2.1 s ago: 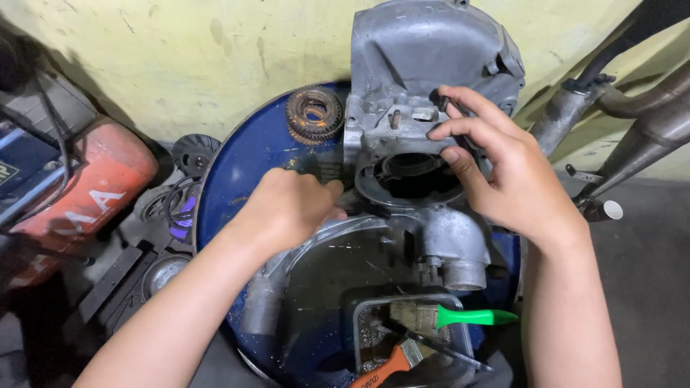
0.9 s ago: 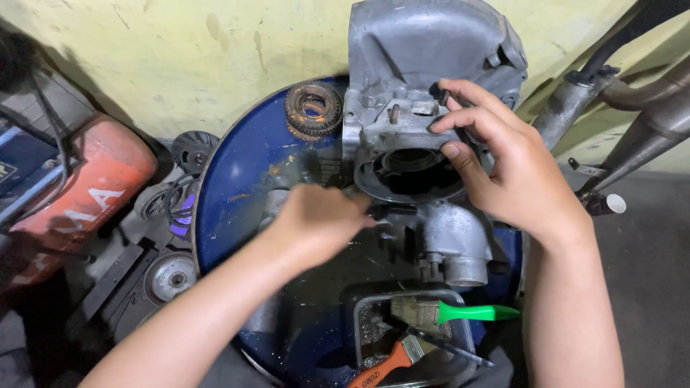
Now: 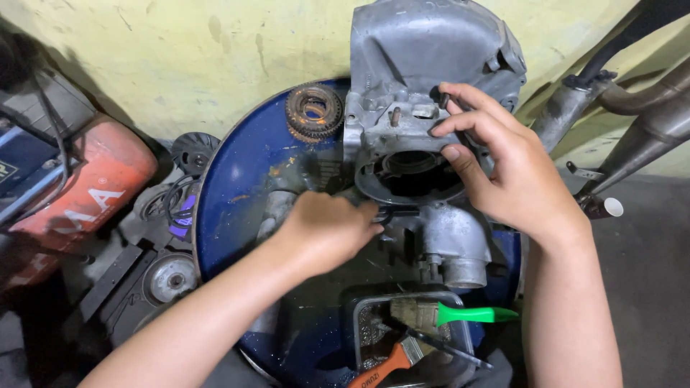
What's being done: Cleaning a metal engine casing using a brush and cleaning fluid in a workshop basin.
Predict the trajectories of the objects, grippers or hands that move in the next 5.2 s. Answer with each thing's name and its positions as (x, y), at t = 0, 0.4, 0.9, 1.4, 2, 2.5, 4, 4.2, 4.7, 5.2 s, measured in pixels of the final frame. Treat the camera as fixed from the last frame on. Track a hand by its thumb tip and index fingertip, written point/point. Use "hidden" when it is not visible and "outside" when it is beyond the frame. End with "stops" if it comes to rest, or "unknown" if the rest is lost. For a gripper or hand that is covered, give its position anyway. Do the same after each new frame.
small black scrubbing brush: (388, 212) (388, 212) (381, 212) (361, 205) (363, 205) (362, 204) (364, 206) (378, 210) (378, 209) (359, 202)
left hand: (376, 227)/(355, 226) (372, 227)/(348, 236) (366, 231)/(361, 214) (366, 216)/(342, 214) (362, 221)/(353, 202) (362, 213)/(345, 209) (363, 217)/(341, 220) (374, 226)/(353, 217) (378, 224)/(353, 214) (361, 213)/(339, 215)

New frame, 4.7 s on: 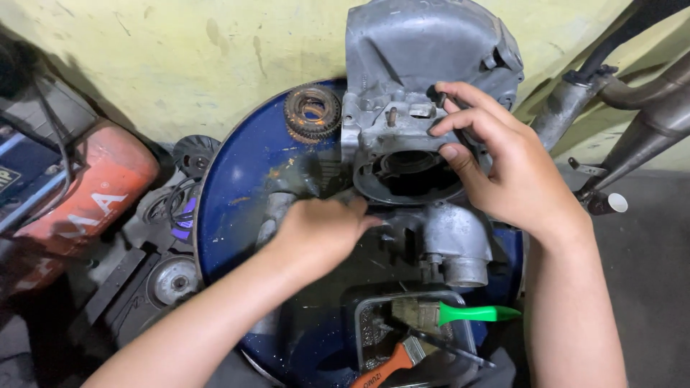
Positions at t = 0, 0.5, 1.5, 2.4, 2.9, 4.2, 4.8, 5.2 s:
small black scrubbing brush: (376, 210) (358, 204) (357, 204) (367, 212) hidden (374, 212) (359, 208) (357, 208)
left hand: (376, 226)/(351, 216) (360, 215)/(338, 217) (364, 208)/(347, 204) (365, 220)/(333, 244) (347, 214)/(336, 215) (378, 218)/(345, 241) (354, 207)/(344, 219) (349, 207)/(352, 209)

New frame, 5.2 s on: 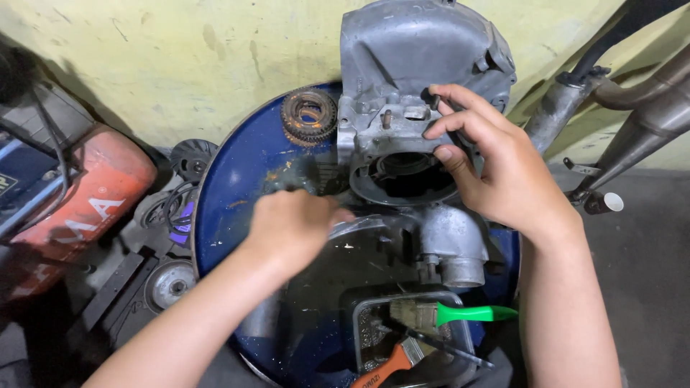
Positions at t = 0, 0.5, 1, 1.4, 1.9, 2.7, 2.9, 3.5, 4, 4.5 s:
small black scrubbing brush: (354, 209) (353, 208) (359, 211) (364, 213) (353, 213) (372, 215) (338, 204) (364, 215) (366, 216) (371, 213)
left hand: (346, 208)/(349, 210) (345, 206)/(332, 220) (348, 209)/(319, 239) (360, 216)/(356, 223) (340, 216)/(341, 203) (367, 226)/(343, 231) (322, 207)/(316, 220) (358, 226)/(338, 233) (335, 233)/(341, 226) (356, 221)/(347, 221)

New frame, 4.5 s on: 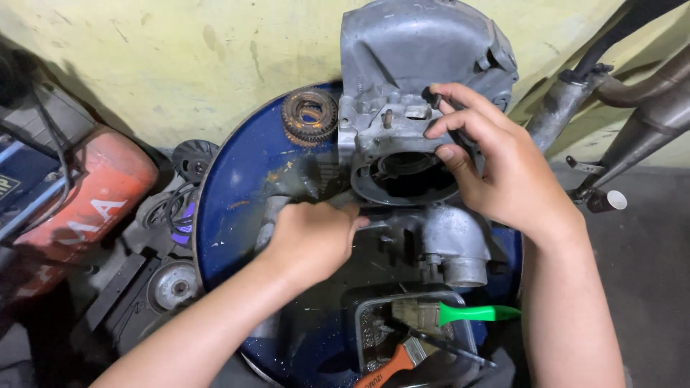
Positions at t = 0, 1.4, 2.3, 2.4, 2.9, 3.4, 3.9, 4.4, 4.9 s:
small black scrubbing brush: (372, 212) (365, 208) (346, 214) (338, 209) (339, 204) (343, 205) (356, 207) (368, 215) (372, 220)
left hand: (357, 221)/(348, 221) (367, 210)/(351, 211) (338, 217)/(323, 227) (334, 212)/(323, 220) (340, 206)/(311, 226) (346, 210)/(321, 222) (364, 208)/(348, 220) (363, 219)/(332, 241) (363, 226)/(334, 244)

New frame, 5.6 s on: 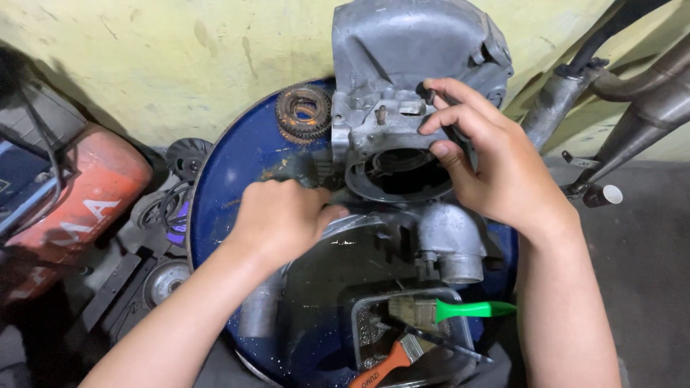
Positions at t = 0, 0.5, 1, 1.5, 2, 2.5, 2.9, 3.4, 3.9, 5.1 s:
small black scrubbing brush: (344, 200) (345, 202) (357, 211) (364, 213) (361, 209) (352, 208) (362, 208) (359, 207) (335, 198) (310, 199)
left hand: (341, 206)/(321, 213) (346, 206)/(316, 230) (360, 214)/(321, 243) (359, 217)/(325, 241) (357, 214)/(327, 233) (355, 213)/(328, 231) (355, 212)/(324, 238) (364, 212)/(351, 214) (353, 204)/(323, 221) (328, 201)/(300, 202)

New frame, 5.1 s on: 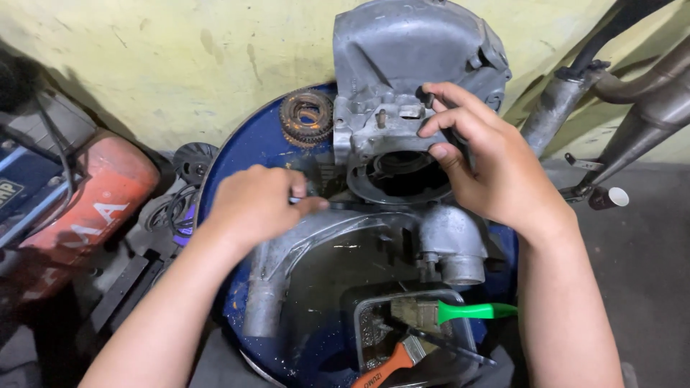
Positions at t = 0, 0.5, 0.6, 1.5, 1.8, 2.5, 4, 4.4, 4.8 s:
small black scrubbing brush: (313, 202) (318, 200) (338, 207) (349, 209) (360, 209) (343, 204) (325, 207) (334, 213) (360, 207)
left hand: (330, 203)/(303, 205) (330, 207)/(292, 220) (339, 207)/(312, 228) (351, 207)/(315, 243) (360, 215)/(334, 231) (351, 207)/(318, 231) (330, 211)/(297, 227) (348, 212)/(338, 215) (364, 208)/(335, 240)

